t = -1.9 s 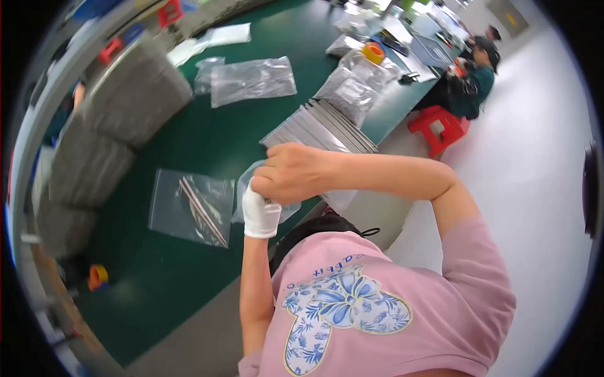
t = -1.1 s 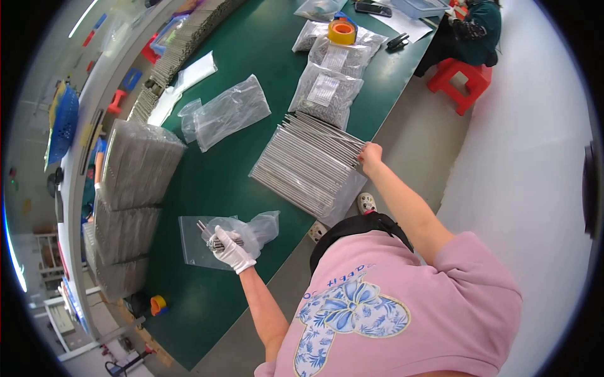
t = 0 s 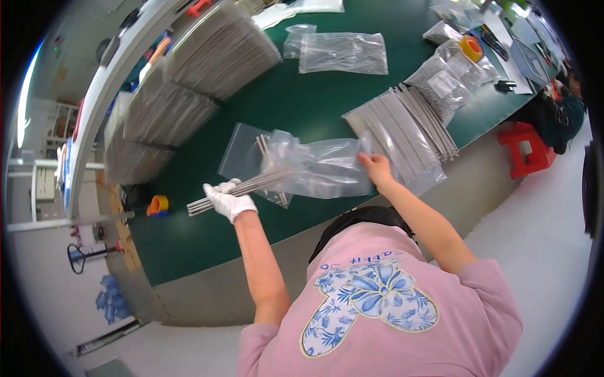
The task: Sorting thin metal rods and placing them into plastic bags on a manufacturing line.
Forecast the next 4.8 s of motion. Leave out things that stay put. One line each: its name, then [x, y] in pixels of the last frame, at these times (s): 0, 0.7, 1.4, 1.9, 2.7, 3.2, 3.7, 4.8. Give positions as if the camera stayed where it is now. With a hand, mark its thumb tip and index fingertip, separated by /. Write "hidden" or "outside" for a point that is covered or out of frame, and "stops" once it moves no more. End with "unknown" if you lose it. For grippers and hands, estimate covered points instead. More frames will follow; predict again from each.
bundle of thin metal rods: [240, 190] [336, 188] [328, 171] [334, 166] [339, 169] [343, 168] [343, 168] [340, 203]
small thin pin tool: hidden hidden hidden [381, 163] [337, 164] [339, 165] [339, 165] hidden
left hand: [203, 186]/[218, 193] [307, 161]/[306, 177] [340, 169]/[325, 154] [348, 156]/[342, 161] [354, 166]/[349, 161] [356, 167]/[351, 161] [357, 167]/[351, 161] [370, 190]/[358, 199]
right hand: [358, 154]/[362, 166] [322, 208]/[322, 178] [318, 179]/[321, 167] [371, 163]/[368, 158] [347, 160]/[344, 159] [349, 159]/[347, 160] [348, 164]/[348, 165] [395, 177]/[395, 179]

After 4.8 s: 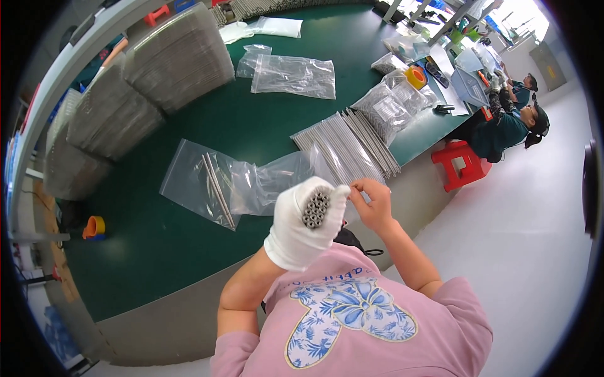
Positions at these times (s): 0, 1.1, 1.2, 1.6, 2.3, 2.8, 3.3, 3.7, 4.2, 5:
bundle of thin metal rods: [316, 209] [321, 212] [315, 201] [289, 191] [282, 188] [277, 187] [288, 183] [304, 184] [313, 184] [308, 180]
small thin pin tool: hidden [338, 204] [332, 189] hidden hidden hidden hidden hidden hidden [313, 171]
left hand: [346, 193]/[334, 203] [340, 205]/[334, 202] [332, 194]/[329, 190] [309, 183]/[305, 178] [300, 181]/[297, 167] [293, 178]/[290, 163] [300, 176]/[300, 173] [315, 179]/[313, 175] [322, 182]/[320, 179] [320, 174]/[316, 175]
right hand: [350, 189]/[350, 190] [349, 202]/[356, 198] [338, 191]/[345, 187] [305, 183]/[312, 182] [300, 176]/[310, 177] [297, 176]/[298, 172] [300, 174]/[298, 164] [311, 175]/[314, 174] [324, 174]/[327, 173] [320, 169]/[321, 168]

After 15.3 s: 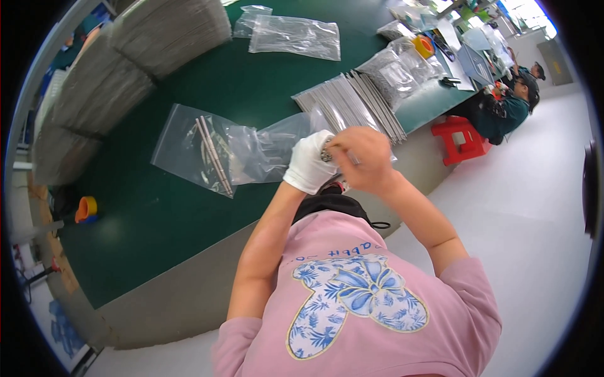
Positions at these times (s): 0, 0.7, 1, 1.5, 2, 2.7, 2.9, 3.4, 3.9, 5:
bundle of thin metal rods: [326, 154] [167, 197] [197, 176] [277, 176] [244, 178] [245, 180] [234, 182] [251, 213] [293, 254] [268, 186]
long clear plastic bag: [278, 148] [278, 148] [278, 148] [302, 164] [295, 141] [295, 152] [305, 145] [284, 129] [284, 129] [285, 137]
left hand: [342, 149]/[334, 146] [114, 213]/[128, 220] [146, 186]/[158, 196] [222, 171]/[236, 178] [175, 190]/[195, 202] [183, 191]/[200, 207] [159, 194]/[183, 209] [177, 171]/[185, 202] [270, 194]/[263, 219] [277, 163]/[274, 175]
right hand: [341, 146]/[340, 145] [343, 169]/[345, 169] [338, 147]/[351, 141] [330, 150]/[332, 152] [322, 127]/[325, 126] [251, 217]/[235, 174] [275, 185]/[264, 155] [309, 202]/[303, 172] [331, 225]/[326, 220] [294, 183]/[283, 170]

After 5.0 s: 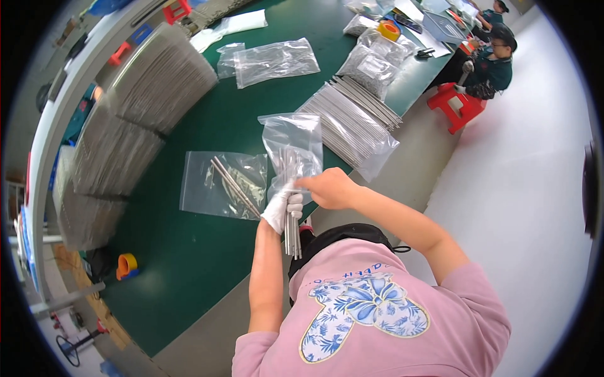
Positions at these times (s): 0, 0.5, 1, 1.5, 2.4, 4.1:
bundle of thin metal rods: [292, 203] [302, 192] [310, 194] [305, 176] [333, 152] [277, 140]
long clear plastic bag: [293, 156] [292, 192] [302, 194] [298, 178] [302, 153] [264, 163]
left hand: [293, 181]/[294, 191] [295, 167]/[303, 167] [302, 169]/[291, 157] [292, 139]/[283, 125] [292, 172]/[285, 157] [253, 251]/[251, 241]
right hand: [313, 193]/[300, 184] [310, 249]/[306, 245] [327, 242]/[312, 238] [324, 234]/[309, 222] [306, 178]/[303, 178] [281, 166]/[280, 167]

